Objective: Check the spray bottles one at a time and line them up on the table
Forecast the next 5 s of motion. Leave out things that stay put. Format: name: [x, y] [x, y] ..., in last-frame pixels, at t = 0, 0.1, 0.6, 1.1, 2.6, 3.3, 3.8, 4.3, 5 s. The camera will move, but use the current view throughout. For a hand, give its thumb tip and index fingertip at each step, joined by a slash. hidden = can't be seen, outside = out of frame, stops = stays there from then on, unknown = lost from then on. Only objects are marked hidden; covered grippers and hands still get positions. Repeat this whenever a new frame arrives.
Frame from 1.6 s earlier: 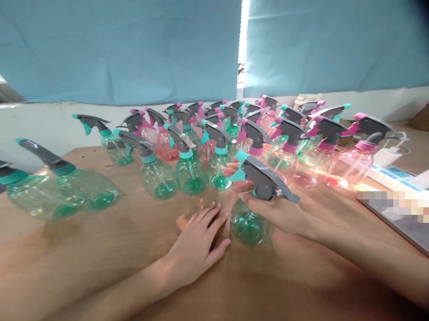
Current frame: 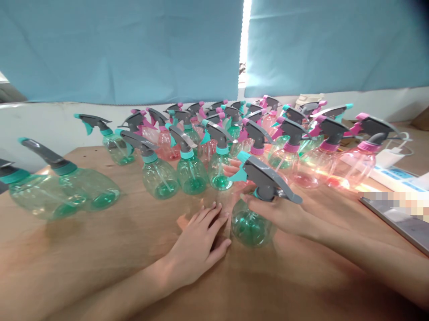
green spray bottle: [257, 208] [257, 208] [257, 207] [257, 208] [257, 208] [256, 209] [257, 209] [190, 200] [115, 190]
left hand: [228, 241]/[229, 216] [228, 241]/[229, 216] [227, 241]/[229, 216] [228, 241]/[229, 216] [227, 241]/[229, 216] [227, 241]/[228, 216] [226, 243]/[226, 219] [168, 256]/[175, 239] [105, 267]/[118, 251]
right hand: [246, 196]/[226, 175] [246, 196]/[225, 174] [247, 197]/[236, 194] [248, 203]/[253, 206] [248, 198]/[240, 183] [234, 193]/[240, 190] [255, 221]/[260, 189] unknown

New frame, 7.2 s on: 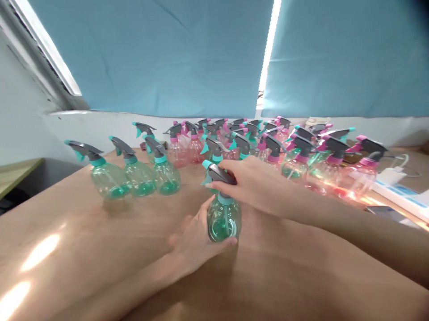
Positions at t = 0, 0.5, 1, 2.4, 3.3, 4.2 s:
green spray bottle: [224, 206] [271, 210] [273, 204] [278, 202] hidden [280, 200]
right hand: [211, 184]/[232, 187] [263, 200]/[260, 182] [267, 185]/[259, 181] [274, 188]/[282, 185] unknown

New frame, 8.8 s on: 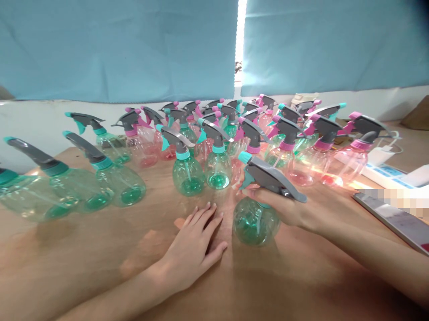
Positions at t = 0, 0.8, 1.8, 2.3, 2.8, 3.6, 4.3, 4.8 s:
right hand: [247, 191]/[249, 193] [243, 189]/[229, 168] [250, 194]/[228, 165] [251, 194]/[231, 178] [250, 195]/[242, 197] [252, 194]/[243, 196] [248, 195]/[231, 184] [247, 194]/[230, 180]

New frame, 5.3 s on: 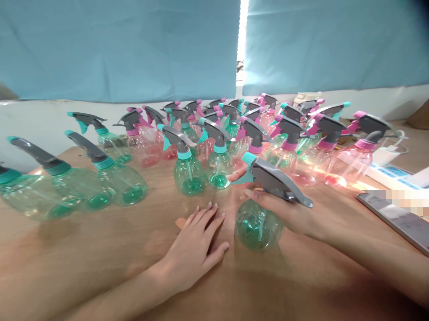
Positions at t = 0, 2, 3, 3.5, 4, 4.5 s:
green spray bottle: [264, 209] [204, 223] [150, 175] stops
green spray bottle: [188, 163] [188, 163] [188, 163] [188, 163] [188, 170] [222, 226]
left hand: [226, 244]/[226, 216] [175, 259]/[183, 237] [148, 240]/[158, 233] [157, 232]/[166, 225] [173, 224]/[175, 216] unknown
right hand: [248, 193]/[236, 185] [183, 236]/[189, 211] [137, 180]/[154, 157] [155, 162]/[163, 161] [170, 145]/[183, 152] [207, 209]/[225, 207]

